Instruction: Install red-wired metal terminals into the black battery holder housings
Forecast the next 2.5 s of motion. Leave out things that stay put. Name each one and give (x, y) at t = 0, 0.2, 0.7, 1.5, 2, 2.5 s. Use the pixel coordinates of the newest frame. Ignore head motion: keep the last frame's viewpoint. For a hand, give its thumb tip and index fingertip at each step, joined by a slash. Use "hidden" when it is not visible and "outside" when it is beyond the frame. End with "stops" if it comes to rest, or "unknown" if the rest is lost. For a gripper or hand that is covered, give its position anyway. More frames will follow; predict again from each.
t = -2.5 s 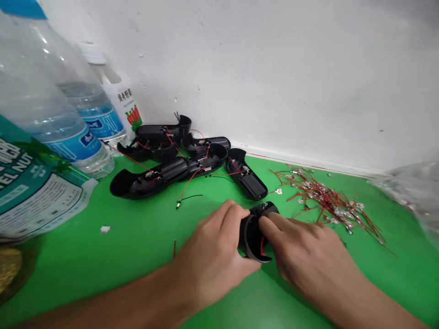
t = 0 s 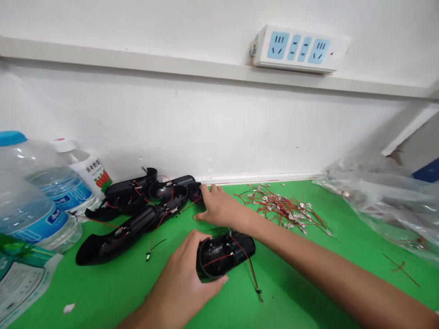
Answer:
black battery holder housing: (199, 195) (205, 190) (242, 246) (235, 247) (245, 243) (245, 216)
left hand: (214, 272)/(212, 248) (216, 272)/(214, 248) (219, 277)/(217, 240) (225, 283)/(216, 255) (223, 277)/(215, 250) (218, 272)/(211, 244)
right hand: (195, 214)/(197, 197) (214, 209)/(207, 191) (269, 270)/(233, 226) (271, 265)/(227, 237) (272, 260)/(239, 221) (258, 237)/(242, 202)

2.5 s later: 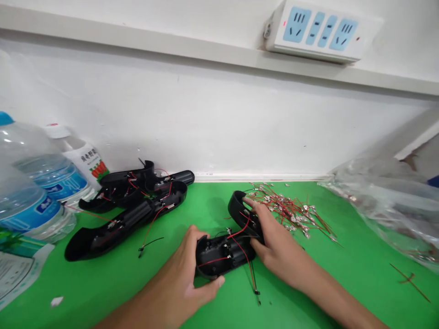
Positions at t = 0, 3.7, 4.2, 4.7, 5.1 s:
black battery holder housing: (225, 254) (192, 223) stops
black battery holder housing: (246, 216) (201, 188) stops
red-wired metal terminal: (218, 260) (186, 230) stops
red-wired metal terminal: hidden (240, 210) (234, 226) (214, 274) (220, 262)
right hand: (259, 239)/(243, 201) (243, 211)/(235, 204) (240, 223)/(230, 212) (222, 284)/(216, 247) (225, 278)/(231, 284)

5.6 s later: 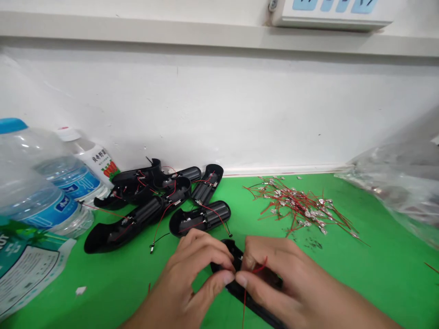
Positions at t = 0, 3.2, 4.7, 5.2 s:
black battery holder housing: (250, 285) (262, 273) (263, 271) (259, 263)
left hand: (228, 270)/(233, 281) (247, 318)/(238, 265) (256, 315)/(236, 277) (248, 306)/(237, 263)

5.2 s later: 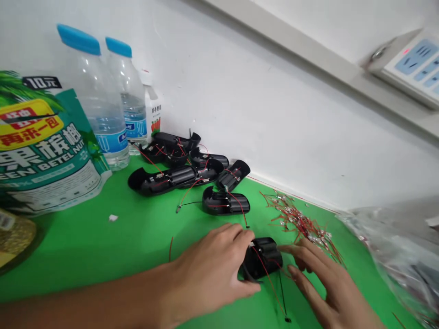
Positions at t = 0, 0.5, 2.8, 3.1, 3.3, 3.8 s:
black battery holder housing: (261, 259) (261, 261) (212, 164) stops
black battery holder housing: hidden hidden hidden (259, 270) (257, 270) (271, 258)
left hand: (253, 287)/(252, 250) (257, 297)/(253, 253) (246, 284)/(285, 278) (244, 285)/(259, 278) (249, 281)/(248, 279) (264, 261)/(266, 262)
right hand: (287, 264)/(278, 258) (274, 287)/(267, 256) unknown

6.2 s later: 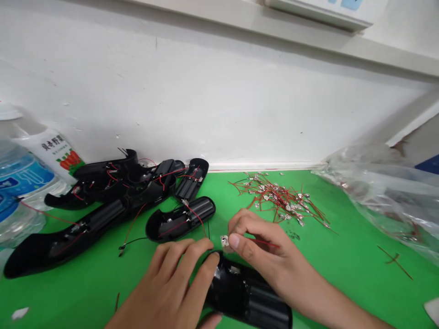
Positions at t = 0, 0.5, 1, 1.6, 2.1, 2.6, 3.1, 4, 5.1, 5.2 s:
black battery holder housing: (246, 294) (244, 292) (227, 270) hidden hidden (219, 265) (216, 266) (219, 273) (217, 269) (218, 269)
red-wired metal terminal: (227, 242) (229, 235) (242, 234) (237, 261) (235, 263) (235, 258) (225, 259) (231, 261) hidden hidden
left hand: (211, 292)/(214, 260) (210, 288)/(224, 264) (196, 277)/(217, 250) unknown
right hand: (227, 237)/(233, 256) (230, 229)/(243, 253) (242, 228)/(266, 255) (238, 256)/(246, 285) (242, 258)/(238, 275) (242, 273)/(242, 270) (233, 262)/(229, 264) (251, 253)/(230, 266) (242, 255)/(234, 267) (243, 253)/(241, 272)

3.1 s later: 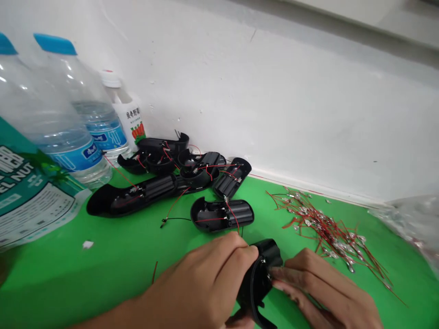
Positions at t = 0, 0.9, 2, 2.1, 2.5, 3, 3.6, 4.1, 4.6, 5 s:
black battery holder housing: (259, 279) (260, 287) (258, 282) (259, 282) (261, 291) (260, 297) (256, 264) (254, 265) (255, 269) (263, 268)
red-wired metal terminal: (270, 275) (270, 279) hidden hidden hidden hidden (276, 257) (275, 267) (264, 278) (268, 270)
left hand: (244, 294)/(259, 258) (242, 304)/(259, 267) (233, 297)/(266, 271) (235, 297)/(268, 273) (250, 313)/(268, 275) (253, 321)/(261, 281) (236, 281)/(252, 250) (230, 287)/(250, 257) (233, 287)/(248, 260) (257, 264)/(261, 227)
right hand: (284, 284)/(272, 283) (296, 280)/(272, 284) (285, 278)/(273, 287) (288, 277)/(280, 296) (289, 289)/(282, 297) (280, 303)/(281, 305) (282, 267)/(274, 250) (272, 258)/(266, 267) (284, 293)/(256, 268) (281, 295)/(267, 255)

